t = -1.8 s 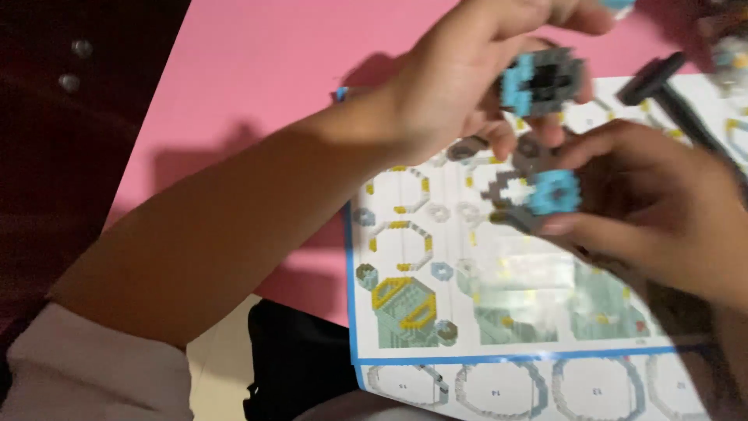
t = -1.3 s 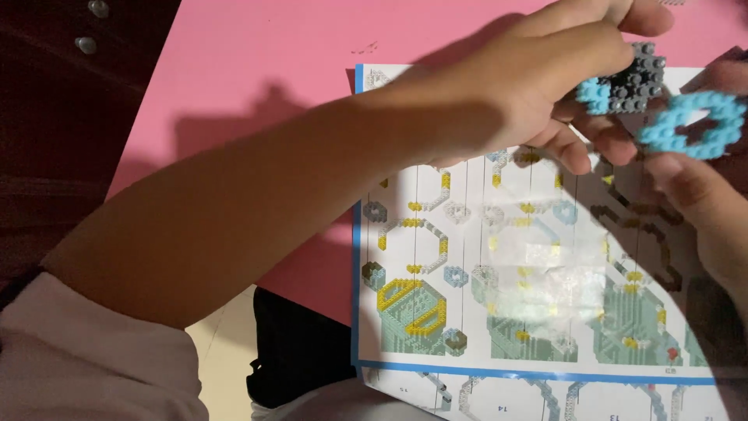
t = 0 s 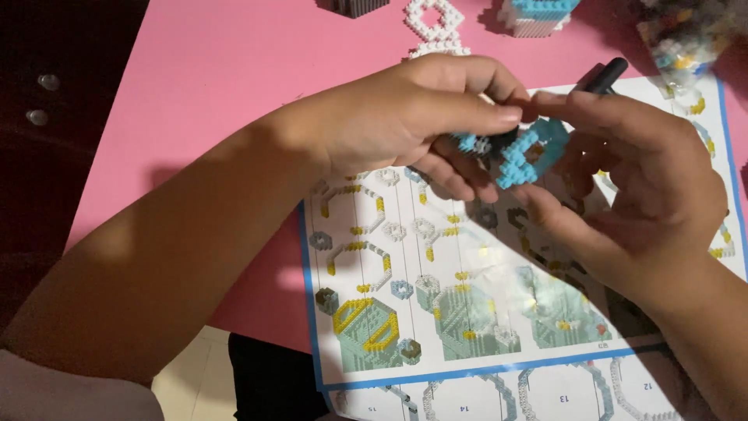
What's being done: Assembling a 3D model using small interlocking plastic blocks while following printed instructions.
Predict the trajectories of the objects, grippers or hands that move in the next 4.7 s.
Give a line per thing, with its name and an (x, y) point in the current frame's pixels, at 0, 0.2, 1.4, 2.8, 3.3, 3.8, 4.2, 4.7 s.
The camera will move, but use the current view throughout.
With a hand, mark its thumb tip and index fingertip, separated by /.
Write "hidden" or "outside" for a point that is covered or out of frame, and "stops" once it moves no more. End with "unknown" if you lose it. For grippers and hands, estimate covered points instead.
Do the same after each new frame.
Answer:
dark gray block assembly with blue trim: (489, 143) (491, 172) (502, 149) (560, 147) (576, 139) (576, 142) (587, 143) (570, 179)
light blue block ring: (532, 153) (518, 158) (518, 140) (550, 131) (565, 123) (561, 126) (578, 127) (675, 139)
left hand: (517, 121)/(528, 125) (519, 147)/(550, 132) (517, 118)/(550, 121) (529, 104)/(560, 55) (540, 185)/(558, 111) (537, 171)/(556, 116) (550, 180)/(572, 96) (556, 203)/(576, 145)
right hand: (525, 185)/(577, 106) (531, 188)/(555, 89) (534, 166)/(536, 144) (543, 177)/(589, 98) (577, 171)/(538, 156) (558, 177)/(523, 157) (563, 180)/(545, 133) (518, 211)/(605, 136)

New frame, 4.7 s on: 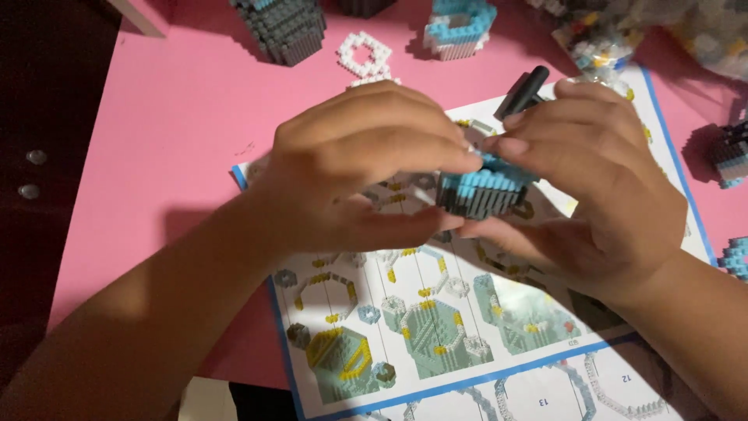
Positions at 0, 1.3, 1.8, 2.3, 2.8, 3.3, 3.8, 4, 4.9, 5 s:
dark gray block assembly with blue trim: (483, 196) (494, 206) (487, 211) (489, 203) (491, 207) (505, 187) (518, 199) (514, 214) (555, 193) (554, 199)
light blue block ring: (487, 177) (503, 185) (491, 196) (492, 185) (492, 190) (505, 179) (518, 197) (514, 214) (555, 197) (555, 203)
left hand: (464, 224)/(473, 168) (487, 251)/(495, 175) (482, 245)/(485, 183) (478, 235)/(475, 166) (486, 233)/(486, 179) (464, 204)/(485, 156) (465, 215)/(489, 149) (469, 218)/(487, 138) (492, 233)/(485, 191) (494, 235)/(488, 200)
right hand: (454, 228)/(510, 151) (473, 223)/(514, 165) (479, 242)/(513, 186) (474, 234)/(522, 173) (481, 243)/(522, 183) (501, 231)/(535, 185) (518, 220)/(537, 209) (512, 239)/(531, 227) (517, 232)/(596, 217) (517, 238)/(594, 222)

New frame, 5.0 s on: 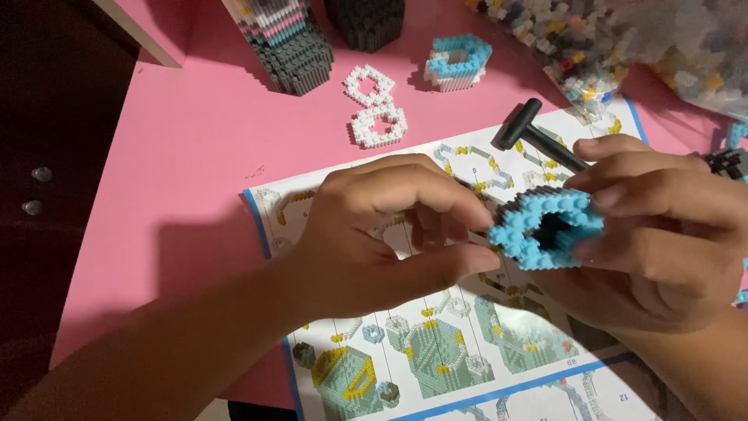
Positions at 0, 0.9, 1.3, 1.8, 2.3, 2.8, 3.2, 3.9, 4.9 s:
dark gray block assembly with blue trim: (546, 226) (508, 230) (501, 236) (490, 217) (486, 230) (488, 229) (485, 220) (483, 236) (483, 237)
light blue block ring: (547, 229) (514, 212) (507, 218) (494, 197) (489, 213) (490, 213) (485, 205) (477, 218) (483, 215)
left hand: (492, 261)/(485, 228) (499, 265)/(502, 198) (475, 243)/(497, 210) (474, 241)/(484, 171) (438, 240)/(481, 191) (489, 271)/(493, 201) (478, 254)/(481, 194) (470, 243)/(464, 206) (464, 231)/(461, 187)
right hand: (512, 261)/(584, 247) (487, 252)/(543, 192) (493, 262)/(528, 207) (497, 244)/(537, 188) (498, 256)/(519, 198) (477, 259)/(518, 201) (471, 258)/(518, 194) (463, 256)/(493, 206) (492, 268)/(514, 210)

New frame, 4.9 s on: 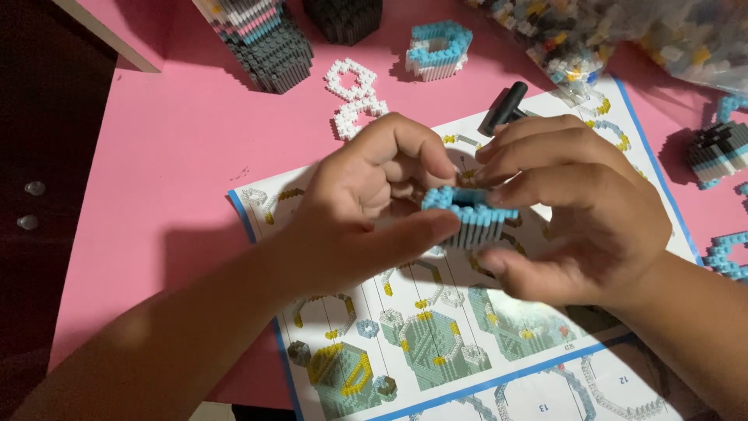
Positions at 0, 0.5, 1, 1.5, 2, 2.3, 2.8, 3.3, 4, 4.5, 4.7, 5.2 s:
dark gray block assembly with blue trim: (471, 227) (460, 184) (469, 188) (463, 176) (473, 188) (479, 193) (466, 201) (470, 223) (447, 168) (413, 207) (418, 225) (423, 250)
light blue block ring: (470, 205) (461, 182) (470, 203) (466, 194) (474, 210) (481, 215) (476, 222) (469, 248) (446, 152) (416, 204) (421, 222) (427, 249)
left hand: (449, 222)/(446, 178) (448, 222)/(430, 142) (457, 233)/(464, 168) (447, 211)/(411, 178) (451, 231)/(460, 171) (459, 234)/(462, 167) (432, 222)/(475, 164) (448, 244)/(468, 142) (457, 205)/(460, 137) (419, 235)/(432, 197) (418, 254)/(430, 216) (406, 271)/(431, 251)
right hand: (482, 258)/(501, 198) (492, 233)/(520, 148) (481, 209)/(479, 152) (478, 211)/(481, 135) (491, 230)/(503, 145) (488, 223)/(505, 148) (489, 216)/(503, 165) (479, 256)/(482, 182) (478, 176)/(466, 126) (470, 177)/(455, 170) (472, 158)/(452, 159) (393, 126)/(382, 88)

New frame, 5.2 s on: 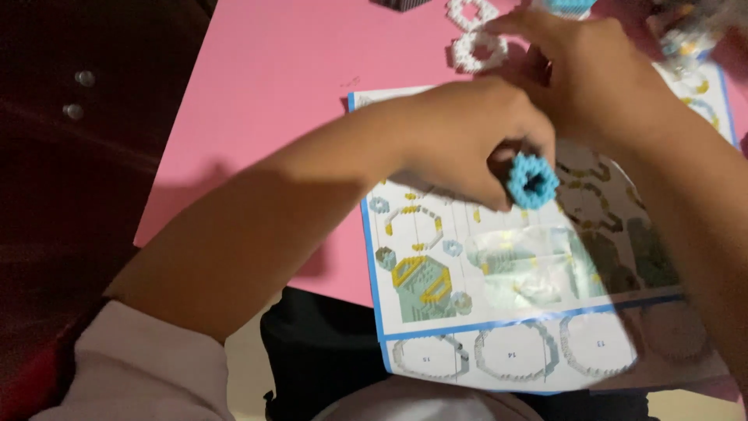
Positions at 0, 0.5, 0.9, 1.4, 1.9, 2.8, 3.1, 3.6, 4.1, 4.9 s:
dark gray block assembly with blue trim: (529, 181) (503, 107) (490, 82) (502, 92) (502, 96) (498, 87) stops
light blue block ring: (532, 181) (504, 104) (491, 79) (503, 88) (503, 94) (497, 84) stops
thick white block ring: (479, 51) (625, 84) (612, 96) (605, 101) (605, 106) (602, 105) (605, 114) (632, 119) (672, 125) (633, 124)
left hand: (498, 204)/(530, 187) (488, 148)/(510, 113) (492, 117)/(494, 88) (517, 122)/(502, 99) (498, 135)/(495, 99) unknown
right hand: (500, 70)/(494, 31) (651, 91)/(604, 110) (632, 119)/(593, 75) (628, 125)/(582, 105) (624, 134)/(577, 138) (629, 112)/(582, 111) (627, 129)/(593, 111) (651, 131)/(597, 113) (658, 163)/(614, 113) (589, 179)/(593, 120)

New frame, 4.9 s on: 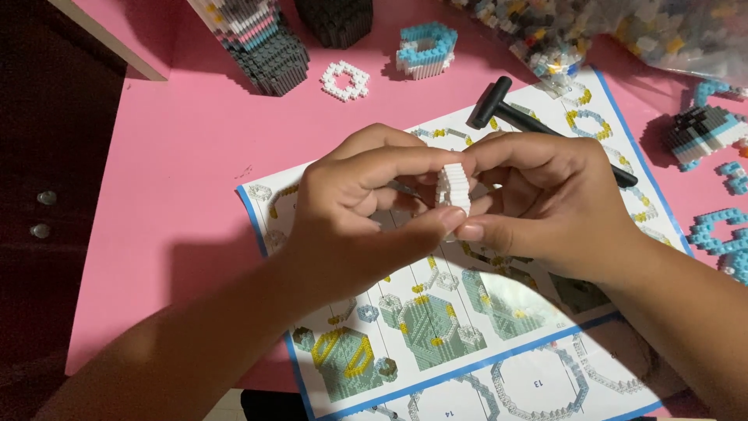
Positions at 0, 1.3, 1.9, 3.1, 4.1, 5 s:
thick white block ring: (453, 194) (459, 169) (460, 164) (458, 162) (448, 167) (448, 167)
left hand: (453, 217)/(458, 163) (453, 204)/(432, 160) (446, 194)/(443, 187) (455, 200)/(451, 187) (445, 190)/(443, 188) (452, 209)/(441, 210)
right hand: (463, 231)/(455, 172) (464, 209)/(481, 146) (453, 208)/(469, 182) (472, 201)/(478, 161) (443, 216)/(457, 178) (464, 198)/(461, 190)

